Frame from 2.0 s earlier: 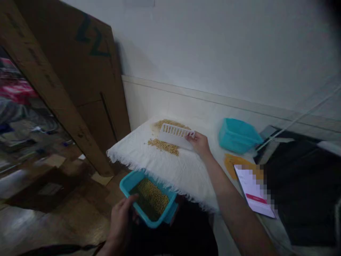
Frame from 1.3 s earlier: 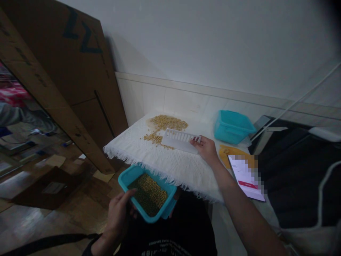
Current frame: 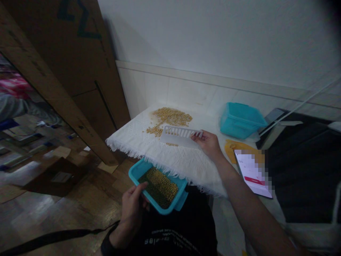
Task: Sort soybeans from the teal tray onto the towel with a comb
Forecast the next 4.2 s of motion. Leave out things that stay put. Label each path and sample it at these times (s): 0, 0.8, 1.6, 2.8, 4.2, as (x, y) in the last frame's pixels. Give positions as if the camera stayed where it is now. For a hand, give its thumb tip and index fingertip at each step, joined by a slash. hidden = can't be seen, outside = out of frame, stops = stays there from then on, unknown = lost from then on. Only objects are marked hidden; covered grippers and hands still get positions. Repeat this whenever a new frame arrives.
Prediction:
white slotted plastic comb: (181, 137) (196, 145) (179, 161) (175, 155) (197, 142)
teal tray with soybeans: (158, 186) (156, 184) (152, 181) (151, 180) (149, 180)
left hand: (147, 181)/(145, 197) (146, 181)/(143, 197) (143, 178)/(141, 192) (141, 177)/(139, 192) (140, 176)/(137, 191)
right hand: (191, 136)/(193, 139) (207, 147)/(208, 150) (192, 162)/(191, 162) (185, 158)/(185, 159) (207, 142)/(209, 146)

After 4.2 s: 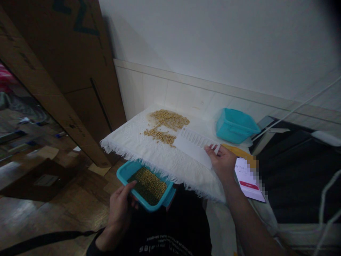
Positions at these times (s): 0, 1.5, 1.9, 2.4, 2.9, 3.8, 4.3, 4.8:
white slotted plastic comb: (196, 146) (192, 149) (188, 149) (182, 155) (190, 139) (187, 142) (184, 144) (181, 146)
right hand: (206, 147)/(207, 151) (202, 149)/(204, 153) (198, 151)/(198, 153) (192, 159)/(193, 162) (200, 141)/(202, 146) (198, 143)/(201, 149) (195, 145)/(198, 150) (192, 148)/(193, 151)

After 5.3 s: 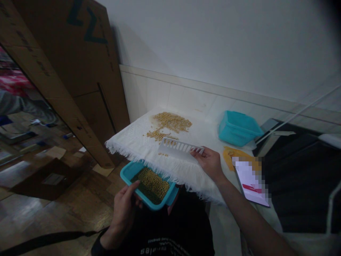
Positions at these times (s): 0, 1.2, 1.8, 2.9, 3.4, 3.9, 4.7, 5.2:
white slotted plastic comb: (181, 151) (175, 156) (195, 143) (197, 146) (194, 148) (195, 147) (186, 150) (183, 153)
left hand: (139, 181)/(137, 196) (139, 181)/(137, 196) (139, 181)/(136, 195) (140, 181)/(137, 197) (140, 182)/(137, 197) (140, 181)/(137, 197) (145, 184)/(143, 201) (145, 184)/(143, 201)
right hand: (191, 152)/(192, 153) (185, 161)/(186, 161) (202, 144)/(203, 150) (209, 143)/(212, 153) (208, 145)/(211, 155) (208, 144)/(209, 152) (197, 149)/(199, 151) (192, 152)/(195, 152)

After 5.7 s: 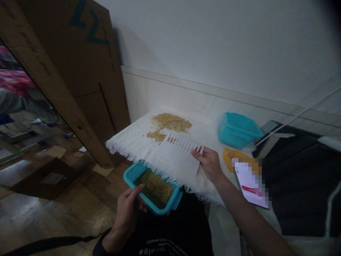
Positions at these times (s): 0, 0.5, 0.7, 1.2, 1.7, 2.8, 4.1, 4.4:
white slotted plastic comb: (180, 153) (190, 146) (189, 147) (190, 146) (187, 147) (185, 150) (178, 153) (185, 147)
right hand: (192, 152)/(192, 151) (200, 146)/(201, 147) (199, 146)/(201, 148) (199, 146)/(201, 147) (197, 147)/(199, 148) (195, 149)/(197, 150) (190, 153)/(189, 151) (194, 148)/(195, 146)

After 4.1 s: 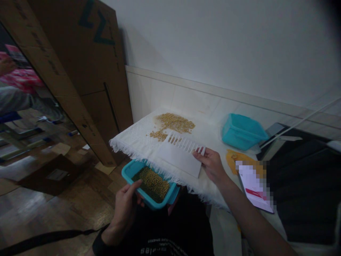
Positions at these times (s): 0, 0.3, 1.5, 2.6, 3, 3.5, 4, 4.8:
white slotted plastic comb: (181, 153) (188, 147) (188, 146) (180, 143) (179, 144) (173, 147) (171, 156) (195, 146)
right hand: (193, 153)/(193, 151) (198, 149)/(199, 147) (198, 148)/(199, 149) (187, 144)/(189, 147) (186, 146)/(188, 147) (181, 151)/(182, 151) (181, 161)/(181, 160) (203, 150)/(204, 151)

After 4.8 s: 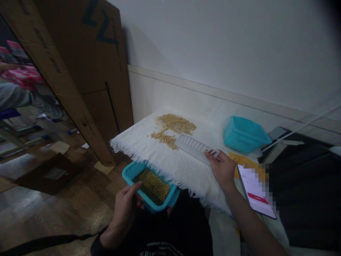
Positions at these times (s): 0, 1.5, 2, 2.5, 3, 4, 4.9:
white slotted plastic comb: (197, 148) (195, 155) (195, 157) (195, 158) (194, 159) (193, 153) (191, 154)
right hand: (205, 153)/(206, 153) (206, 157)/(209, 163) (205, 158)/(209, 164) (205, 159)/(209, 164) (204, 160)/(207, 165) (203, 155)/(204, 155) (201, 156)/(202, 155)

